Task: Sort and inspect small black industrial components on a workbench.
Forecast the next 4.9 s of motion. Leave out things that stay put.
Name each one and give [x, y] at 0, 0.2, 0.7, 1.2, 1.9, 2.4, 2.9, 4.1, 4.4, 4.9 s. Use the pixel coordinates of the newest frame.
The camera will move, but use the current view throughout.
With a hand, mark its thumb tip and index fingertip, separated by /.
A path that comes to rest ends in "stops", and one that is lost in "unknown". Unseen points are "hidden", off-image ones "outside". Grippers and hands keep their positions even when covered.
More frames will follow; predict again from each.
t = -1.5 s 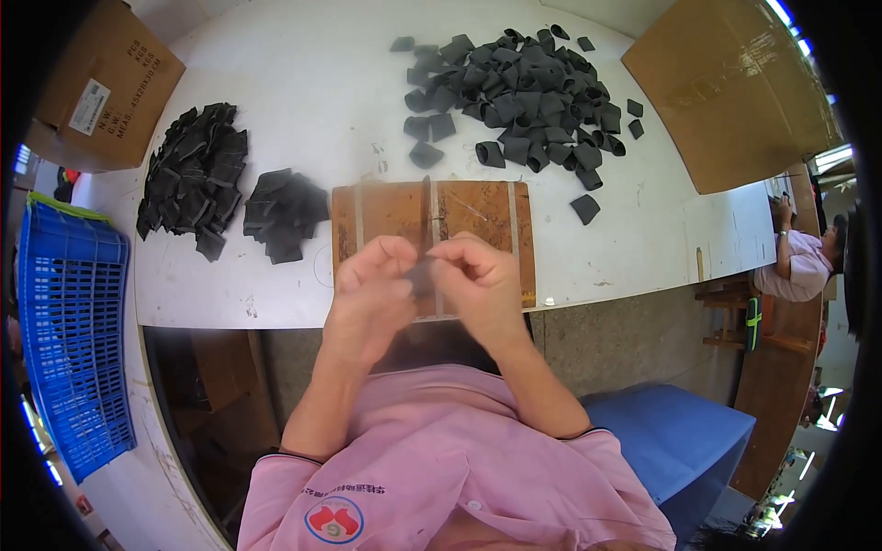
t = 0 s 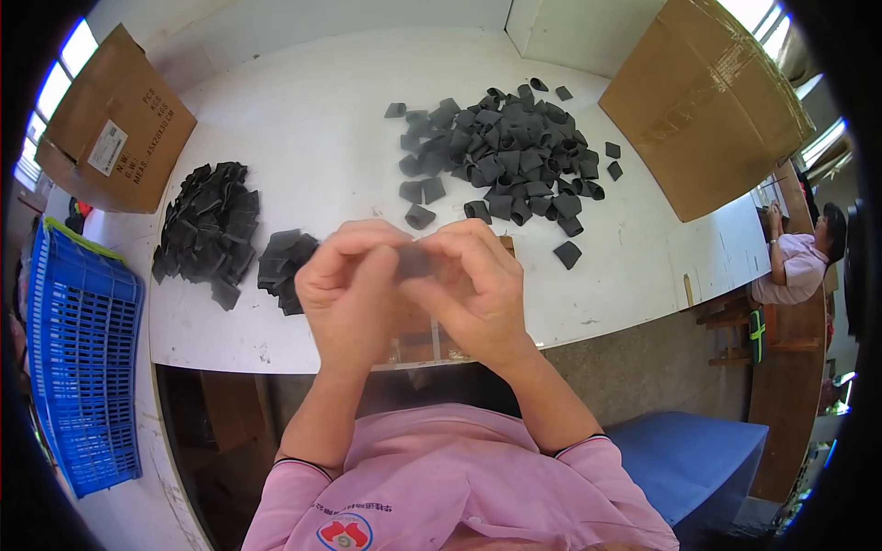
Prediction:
black fabric sleeve: [411, 260] [390, 250] [412, 256] hidden hidden hidden hidden hidden hidden hidden
black fabric sleeve: hidden hidden hidden hidden [393, 310] hidden hidden [406, 320] [410, 325] [416, 324]
left hand: [391, 255]/[403, 241] [349, 249]/[361, 242] [408, 266]/[408, 260] [299, 258]/[294, 248] [349, 304]/[370, 283] [412, 342]/[411, 336] [401, 353]/[406, 347] [409, 341]/[411, 340] [396, 320]/[391, 309] [401, 322]/[397, 312]
right hand: [412, 283]/[430, 249] [415, 265]/[428, 255] [428, 267]/[440, 265] [457, 279]/[444, 290] [409, 319]/[409, 311] [441, 343]/[444, 337] [444, 349]/[442, 347] [415, 339]/[423, 329] [423, 331]/[428, 326] [431, 308]/[425, 325]

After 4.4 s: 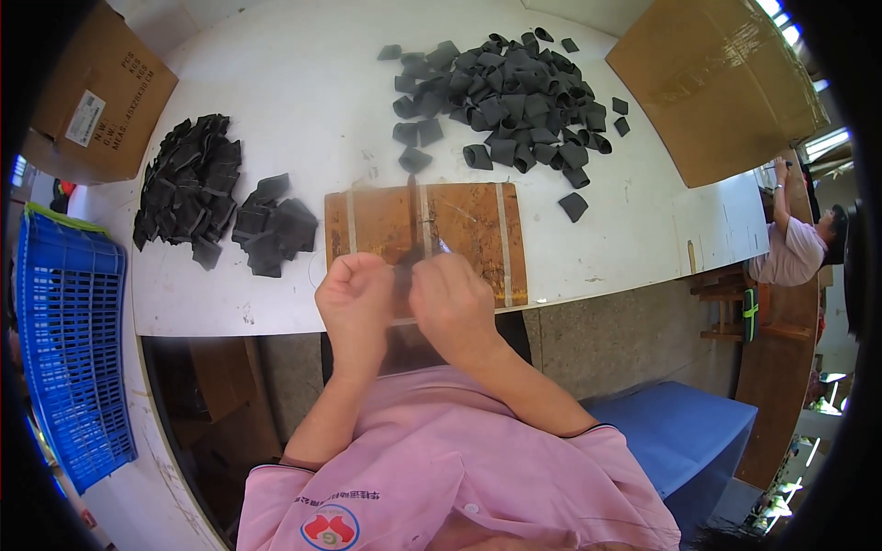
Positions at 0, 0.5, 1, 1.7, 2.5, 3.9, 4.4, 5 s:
black fabric sleeve: [404, 277] [411, 276] [406, 195] [384, 192] [412, 194] hidden hidden hidden
left hand: [389, 271]/[383, 260] [394, 273]/[390, 262] [362, 188]/[384, 170] [364, 186]/[368, 175] [394, 199]/[399, 177] [395, 256]/[393, 258] [411, 268]/[409, 264] [379, 243]/[390, 210]
right hand: [418, 284]/[424, 278] [428, 257]/[421, 277] [417, 166]/[418, 206] [398, 227]/[425, 194] [417, 211]/[429, 202] [428, 272]/[432, 262] [423, 273]/[431, 255] [441, 214]/[437, 251]

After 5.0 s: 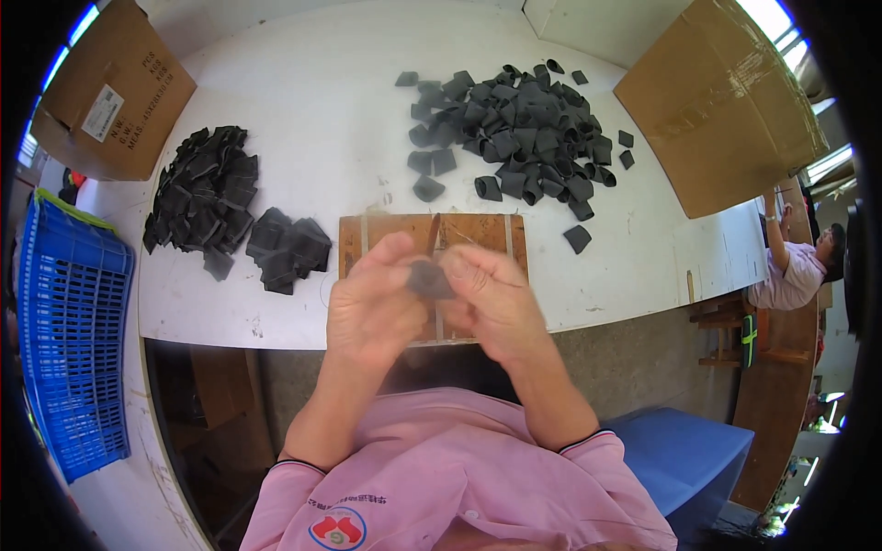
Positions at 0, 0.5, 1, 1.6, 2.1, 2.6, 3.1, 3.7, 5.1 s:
black fabric sleeve: [430, 280] [432, 243] [429, 229] [433, 235] [412, 235] [526, 141] hidden hidden hidden
left hand: [398, 271]/[409, 240] [408, 220]/[390, 164] [408, 223]/[415, 213] [413, 228]/[421, 199] [375, 228]/[390, 219] [364, 244]/[356, 237] [302, 249]/[300, 243] [311, 248]/[294, 251] [380, 305]/[381, 290]
right hand: [459, 247]/[453, 281] [448, 211]/[454, 213] [426, 249]/[449, 224] [428, 244]/[442, 226] [432, 247]/[443, 236] [511, 182]/[500, 177] [427, 309]/[424, 305] [409, 325]/[409, 322] [445, 310]/[442, 312]

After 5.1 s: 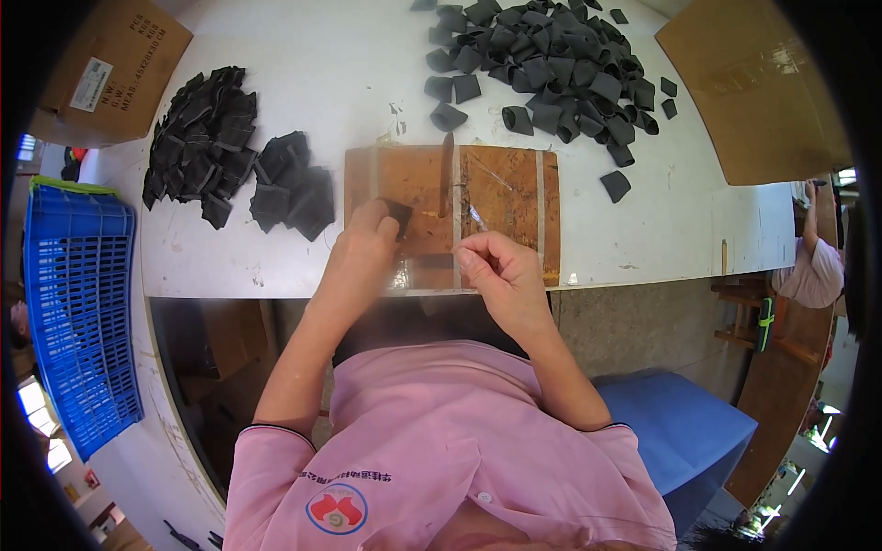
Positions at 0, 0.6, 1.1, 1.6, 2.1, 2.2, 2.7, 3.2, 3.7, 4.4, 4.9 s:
black fabric sleeve: [394, 219] [441, 244] [443, 252] [437, 158] [438, 159] [434, 158] [437, 169] [408, 154] [424, 167] hidden hidden
black fabric sleeve: hidden hidden hidden hidden hidden hidden hidden hidden hidden [275, 207] [428, 263]
left hand: [391, 247]/[392, 231] [437, 248]/[438, 249] [425, 248]/[423, 228] [383, 158]/[413, 105] [422, 164]/[420, 147] [415, 163]/[416, 144] [403, 163]/[414, 114] [354, 132]/[370, 135] [398, 168]/[394, 137] [309, 211]/[305, 211] [380, 260]/[378, 236]
right hand: [464, 256]/[460, 257] [447, 256]/[451, 242] [463, 246]/[457, 246] [465, 121]/[463, 170] [460, 130]/[454, 174] [460, 129]/[452, 173] [445, 133]/[442, 173] [428, 190]/[456, 154] [450, 180]/[461, 169] [436, 254]/[426, 266] [448, 226]/[436, 233]

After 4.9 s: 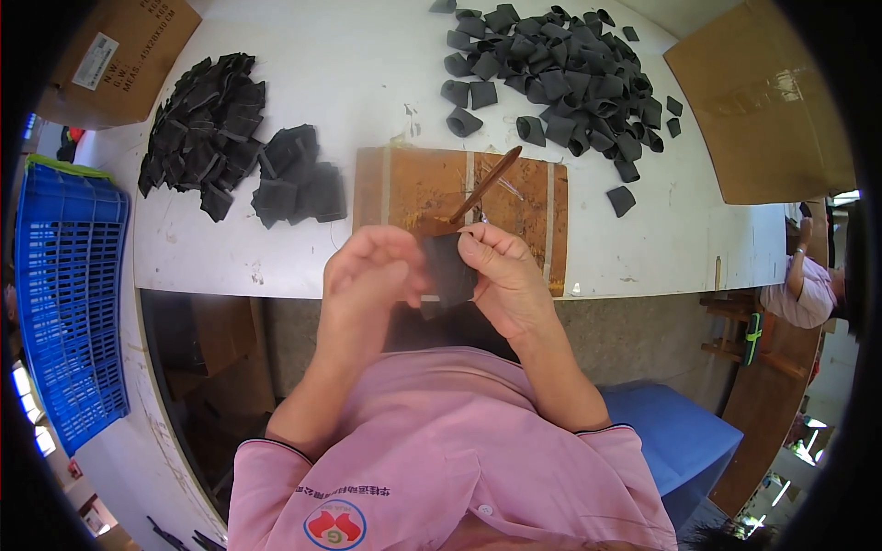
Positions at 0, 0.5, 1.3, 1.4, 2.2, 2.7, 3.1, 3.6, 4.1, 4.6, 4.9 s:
black fabric sleeve: [446, 270] [453, 268] [445, 228] [444, 225] [478, 167] [507, 181] [470, 179] [475, 159] hidden hidden hidden
black fabric sleeve: hidden hidden hidden hidden hidden hidden hidden hidden [321, 179] [399, 203] [442, 215]
left hand: [400, 264]/[398, 240] [441, 268]/[438, 269] [438, 243]/[433, 235] [435, 241]/[430, 231] [430, 166]/[452, 140] [478, 165]/[491, 130] [422, 170]/[432, 158] [410, 164]/[418, 153] [345, 200]/[334, 192] [377, 218]/[378, 222] [425, 240]/[422, 240]
right hand: [467, 234]/[453, 240] [468, 245]/[484, 232] [461, 242]/[469, 237] [463, 238]/[470, 235] [508, 121]/[499, 173] [483, 206]/[529, 150] [487, 193]/[505, 184] [514, 171]/[524, 172] [476, 240]/[456, 255] [434, 261]/[435, 257] [458, 241]/[464, 232]

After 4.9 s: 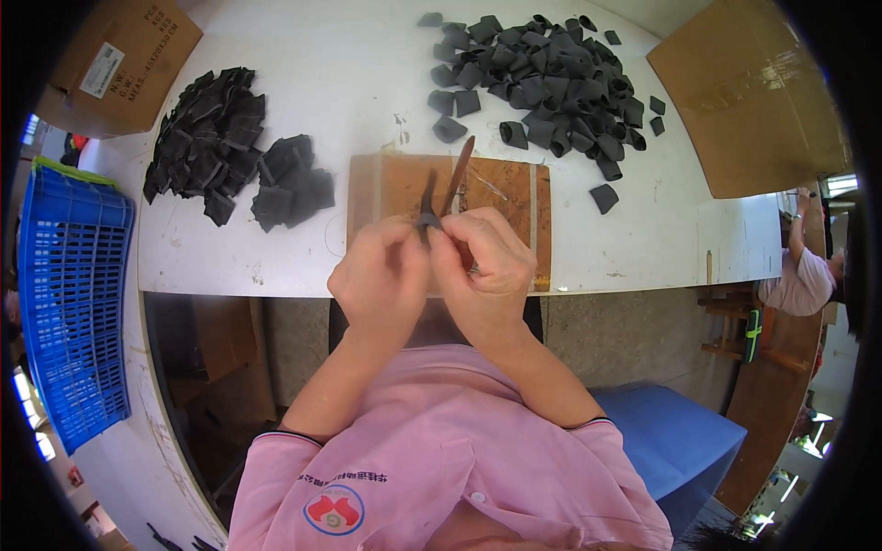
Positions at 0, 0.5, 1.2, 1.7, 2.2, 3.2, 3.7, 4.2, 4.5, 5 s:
black fabric sleeve: [427, 211] [440, 203] [447, 230] [456, 181] [475, 163] [444, 165] [627, 36] hidden hidden hidden
black fabric sleeve: hidden hidden hidden hidden hidden hidden hidden [304, 166] [407, 216] hidden
left hand: [412, 234]/[409, 234] [420, 220]/[414, 208] [426, 228]/[417, 203] [420, 162]/[432, 138] [439, 162]/[454, 143] [401, 164]/[414, 146] [374, 184]/[369, 184] [325, 172]/[320, 176] [374, 224]/[379, 214] [429, 262]/[433, 261]
right hand: [442, 235]/[447, 225] [450, 233]/[455, 220] [469, 220]/[458, 235] [472, 145]/[470, 184] [458, 180]/[484, 155] [460, 182]/[471, 170] [603, 84]/[560, 88] [463, 238]/[457, 226] [419, 243]/[417, 246] [467, 265]/[469, 258]

